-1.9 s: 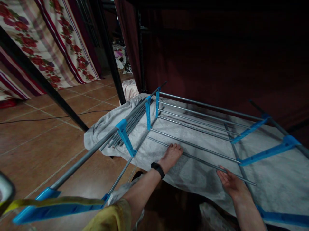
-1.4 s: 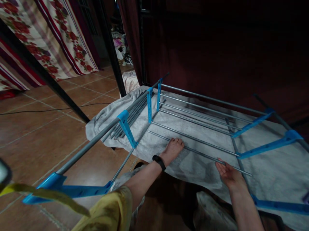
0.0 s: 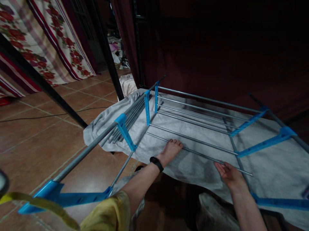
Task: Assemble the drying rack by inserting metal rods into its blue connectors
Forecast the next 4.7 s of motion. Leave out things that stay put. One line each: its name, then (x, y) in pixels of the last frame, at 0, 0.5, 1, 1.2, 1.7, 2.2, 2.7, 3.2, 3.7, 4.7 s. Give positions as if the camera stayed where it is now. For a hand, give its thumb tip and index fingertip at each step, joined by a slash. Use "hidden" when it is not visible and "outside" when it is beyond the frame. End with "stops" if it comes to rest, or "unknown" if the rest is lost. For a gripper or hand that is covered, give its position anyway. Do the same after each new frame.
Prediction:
right hand: (222, 165)/(225, 163) (221, 165)/(224, 163) (222, 165)/(224, 163) (222, 165)/(224, 163) (221, 164)/(223, 163) (222, 164)/(224, 163) (221, 164)/(224, 163) (221, 165)/(223, 164) (220, 165)/(219, 161) (218, 162)/(219, 162)

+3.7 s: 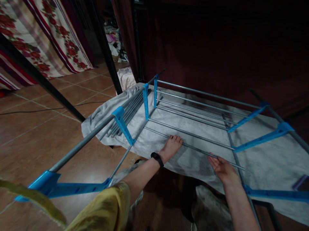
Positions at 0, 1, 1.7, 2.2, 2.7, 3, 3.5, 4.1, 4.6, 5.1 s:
gray metal rod: (190, 146) (190, 146) (193, 146) (183, 142) (180, 139) (180, 139) (189, 138) (175, 111) (208, 136) (187, 141)
left hand: (179, 144)/(179, 144) (178, 144)/(180, 143) (180, 142)/(182, 142) (178, 139)/(178, 139) (177, 139)/(178, 138) (179, 139)/(178, 138) (192, 136)/(192, 137) (184, 117)/(185, 109) (190, 133)/(198, 130) (187, 144)/(192, 143)
right hand: (216, 159)/(216, 155) (215, 156)/(216, 156) (214, 155)/(215, 154) (213, 153)/(215, 152) (217, 154)/(219, 154) (217, 154)/(220, 154) (220, 158)/(223, 156) (208, 151)/(208, 148) (210, 152)/(210, 149) (214, 150)/(215, 149)

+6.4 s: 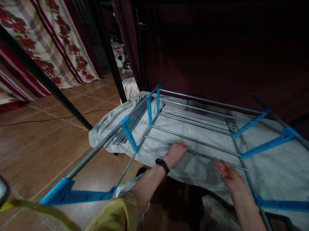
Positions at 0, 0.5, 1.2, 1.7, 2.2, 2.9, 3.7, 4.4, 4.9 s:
left hand: (184, 150)/(186, 151) (184, 150)/(186, 150) (185, 152)/(187, 151) (186, 152)/(187, 152) (186, 152)/(188, 151) (186, 152)/(187, 151) (184, 151)/(187, 149) (188, 152)/(189, 152) (178, 145)/(179, 144)

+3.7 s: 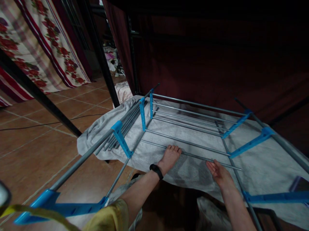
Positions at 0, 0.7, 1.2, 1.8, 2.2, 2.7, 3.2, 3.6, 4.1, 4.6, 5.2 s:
gray metal rod: (187, 154) (185, 151) (181, 151) (180, 151) (180, 151) (179, 151) (185, 154) (187, 154) stops
left hand: (178, 153)/(180, 152) (181, 154)/(182, 154) (171, 148)/(172, 147) (170, 149)/(170, 148) (170, 148)/(171, 148) (171, 149)/(171, 148) (171, 149)/(171, 149) (172, 148)/(172, 148) (172, 148)/(172, 148) (172, 147)/(173, 148) (177, 149)/(175, 149)

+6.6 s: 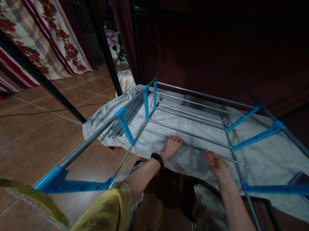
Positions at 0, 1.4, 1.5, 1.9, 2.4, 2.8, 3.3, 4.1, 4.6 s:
gray metal rod: (189, 145) (187, 144) (187, 144) (183, 141) (182, 138) (184, 137) (200, 137) (186, 128) (188, 127)
left hand: (180, 144)/(182, 147) (177, 143)/(179, 143) (177, 143)/(179, 143) (173, 140)/(179, 140) (171, 138)/(179, 137) (173, 134)/(179, 135) (169, 126)/(173, 127) (167, 112)/(165, 112) (172, 109)/(169, 108)
right hand: (210, 154)/(211, 151) (216, 155)/(217, 154) (216, 154)/(217, 153) (214, 154)/(214, 153) unknown

